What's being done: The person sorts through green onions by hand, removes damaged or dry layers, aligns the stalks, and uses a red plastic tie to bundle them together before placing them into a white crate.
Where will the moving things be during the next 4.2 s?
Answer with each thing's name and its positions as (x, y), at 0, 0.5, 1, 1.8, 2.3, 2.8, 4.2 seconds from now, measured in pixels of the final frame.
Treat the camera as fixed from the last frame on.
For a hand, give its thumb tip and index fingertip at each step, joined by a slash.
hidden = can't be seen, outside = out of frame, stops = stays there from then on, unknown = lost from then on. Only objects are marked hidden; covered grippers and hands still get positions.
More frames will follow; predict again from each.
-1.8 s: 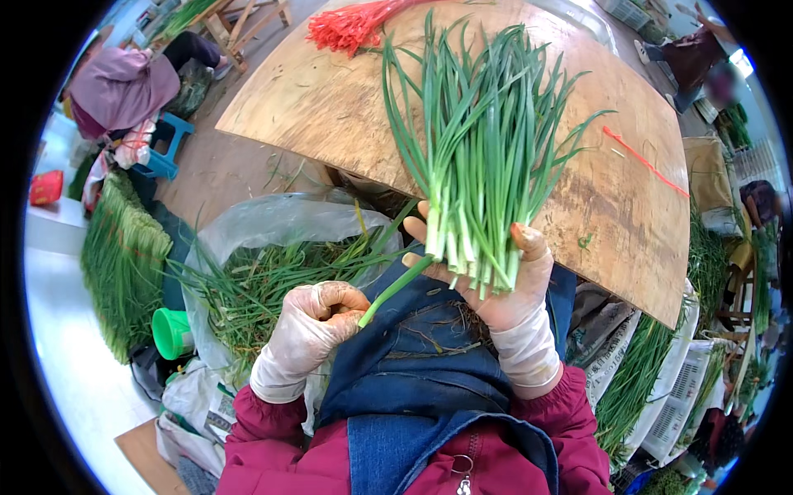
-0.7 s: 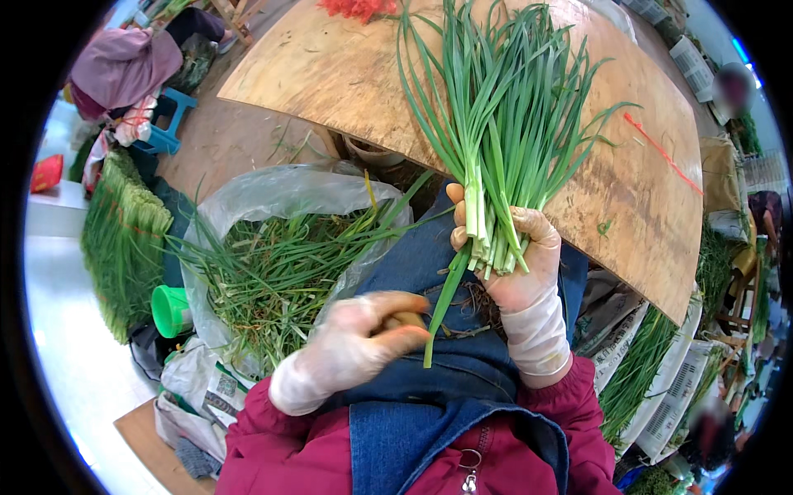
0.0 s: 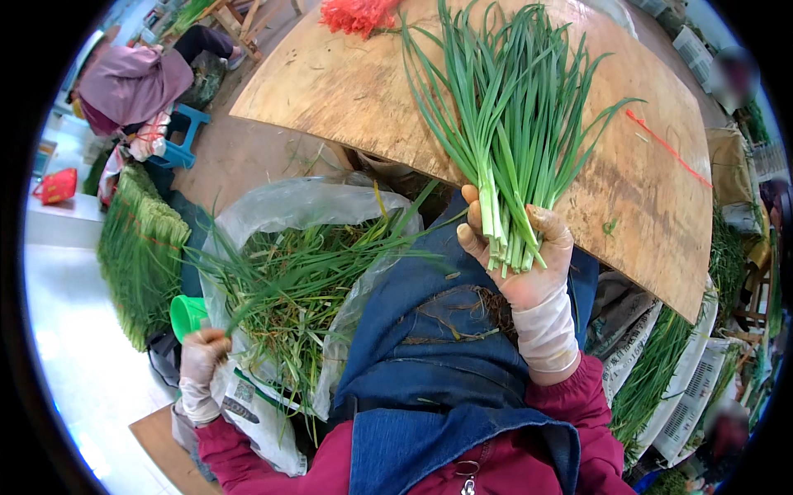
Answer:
bunch of cleaned green onions: (508, 136) (507, 132) (536, 134) (512, 164) (510, 172) (517, 172) hidden
left hand: (225, 343)/(226, 341) (455, 206)/(455, 219) (504, 232)/(505, 232) (453, 232)/(466, 209) (479, 250)/(470, 240) (524, 243)/(522, 224) (262, 321)/(261, 321)
right hand: (540, 210)/(484, 184) (509, 226)/(472, 211) (528, 263)/(503, 242) (514, 284)/(477, 265) (518, 277)/(477, 256) (522, 275)/(486, 256) unknown

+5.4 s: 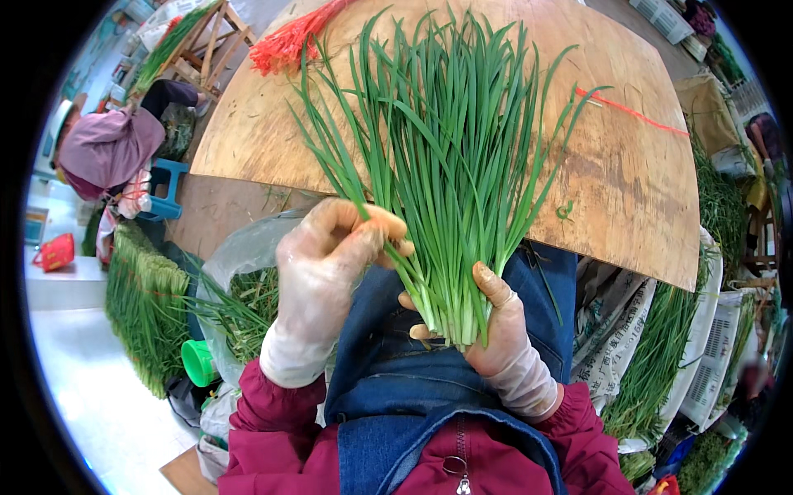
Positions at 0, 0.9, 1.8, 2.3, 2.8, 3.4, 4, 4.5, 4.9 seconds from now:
bunch of cleaned green onions: (449, 186) (446, 186) (447, 168) (383, 104) (737, 148) (671, 207) (404, 184) (753, 362) (758, 357)
single red plastic tie: (632, 113) (632, 113) (632, 113) (632, 113) (632, 113) (601, 74) hidden (638, 4) (662, 167)
left hand: (378, 224)/(386, 225) (359, 423)/(359, 404) (420, 260)/(418, 265) (382, 288)/(372, 226) (563, 165)/(559, 133) (537, 75)/(530, 73) unknown
right hand: (482, 264)/(429, 262) (444, 286)/(425, 274) (432, 289)/(421, 271) (366, 354)/(359, 333) (695, 320)/(687, 286) (648, 306)/(647, 302) (548, 350)/(548, 304) (725, 391)/(726, 372) (710, 417)/(712, 390)

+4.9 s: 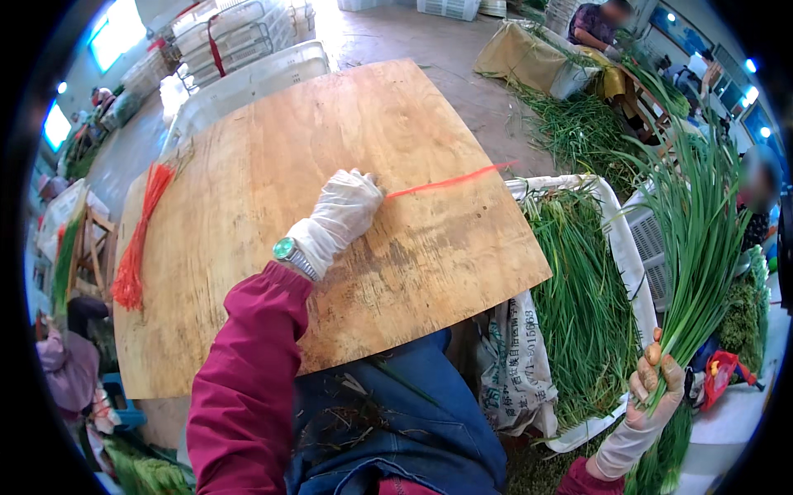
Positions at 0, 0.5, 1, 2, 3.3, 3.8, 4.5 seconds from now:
bunch of cleaned green onions: (694, 254) (680, 194) (654, 176) (235, 366) (157, 218) (234, 174) (453, 155)
single red plastic tie: (446, 182) (427, 188) (428, 194) (295, 299) (295, 299) (295, 299) (419, 201)
left hand: (364, 204)/(365, 197) (418, 194)/(414, 188) (409, 197)/(409, 192) (252, 425)/(251, 409) (224, 325)/(185, 246) (279, 271)/(259, 213) (341, 220)/(336, 197)
right hand: (670, 358)/(656, 330) (658, 336)/(640, 299) (641, 335)/(620, 287) (274, 482)/(268, 477) (139, 327)/(157, 256) (191, 230)/(205, 217) (424, 149)/(436, 154)

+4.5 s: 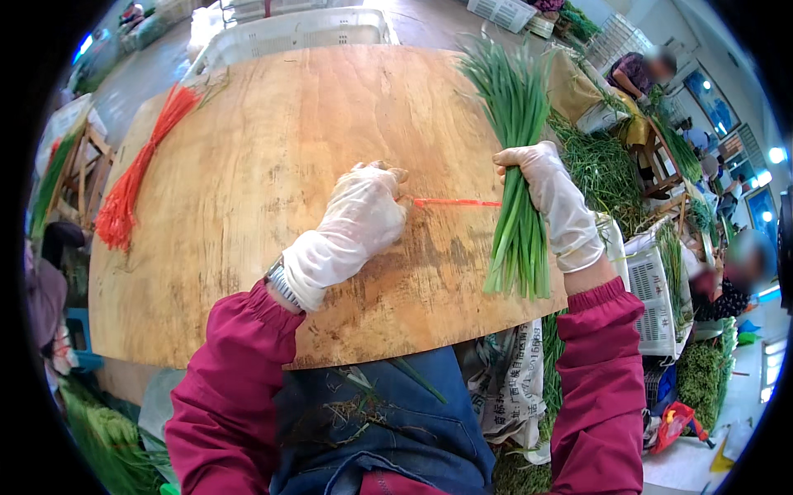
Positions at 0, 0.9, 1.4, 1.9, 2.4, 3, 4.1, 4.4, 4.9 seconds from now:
bunch of cleaned green onions: (518, 167) (469, 177) stops
bunch of green onions with dry leaves: hidden hidden hidden hidden (563, 319) (563, 319) (543, 281) (549, 275) (569, 274)
left hand: (401, 201)/(398, 174) (465, 265)/(442, 259) (442, 258)/(429, 255) (392, 397)/(376, 400) (223, 392)/(225, 388) (472, 364)/(476, 359) (473, 376)/(470, 373) (458, 375)/(441, 373) (474, 383)/(485, 370)
right hand: (494, 154)/(502, 162) (488, 155)/(521, 155) (436, 194)/(489, 152) (449, 173)/(499, 143) (655, 358)/(651, 355) (565, 313)/(568, 309) (544, 240)/(554, 243) (552, 241)/(556, 243) (570, 251)/(571, 242)

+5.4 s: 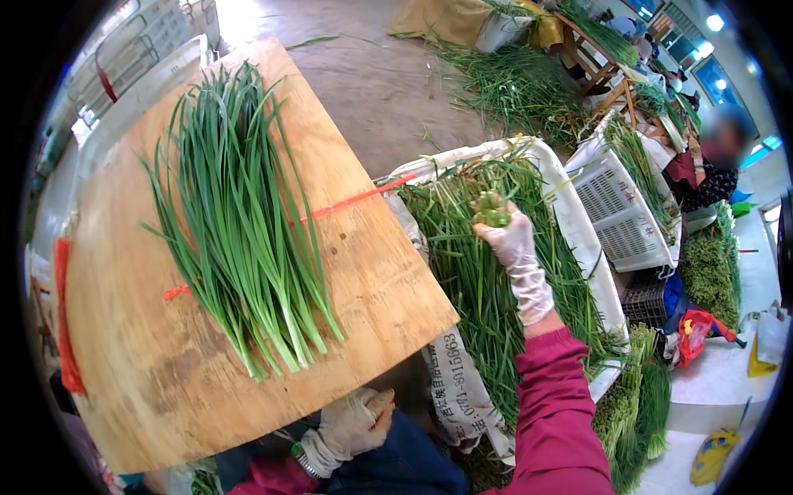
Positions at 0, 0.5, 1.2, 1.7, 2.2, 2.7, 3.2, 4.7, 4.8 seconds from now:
bunch of green onions with dry leaves: (493, 247) (519, 388) (120, 448) (195, 472) (196, 462) (190, 465) (196, 472) (193, 477) (189, 489)
left hand: (390, 409)/(390, 397) (462, 379)/(481, 386) outside outside outside/(180, 472) outside/(193, 473) outside/(199, 470) (180, 480)/(196, 458) outside/(198, 466)
right hand: (479, 225)/(488, 200) (470, 415)/(482, 377) unknown

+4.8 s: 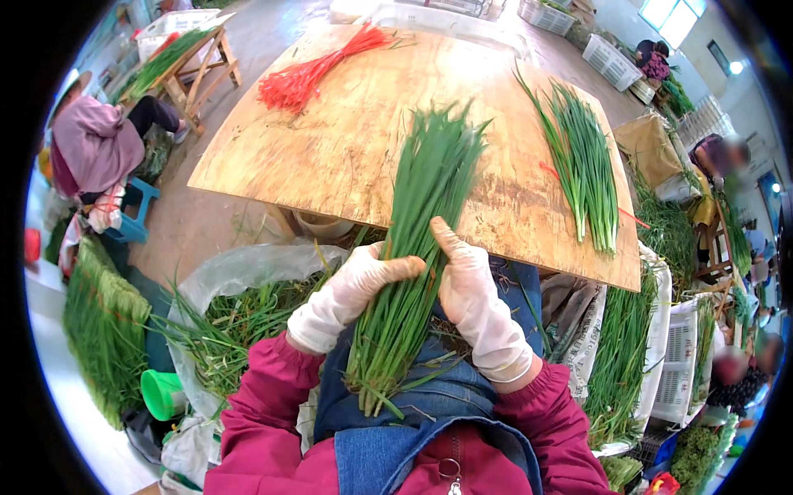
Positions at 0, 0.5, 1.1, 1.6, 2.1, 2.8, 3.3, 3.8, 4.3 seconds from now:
bunch of green onions with dry leaves: (411, 254) (482, 43) (490, 7) (497, 36) (529, 53) (508, 57) (524, 87) (529, 64) (518, 55)
left hand: (417, 264)/(420, 252) (534, 13)/outside (504, 27)/(499, 12) (451, 32)/(438, 16) (283, 191)/(290, 185) (460, 232)/(427, 187) (439, 234)/(426, 210) (410, 172)/(407, 155) (459, 147)/(440, 111)
right hand: (439, 223)/(423, 219) outside outside outside outside outside outside/(563, 10) outside outside

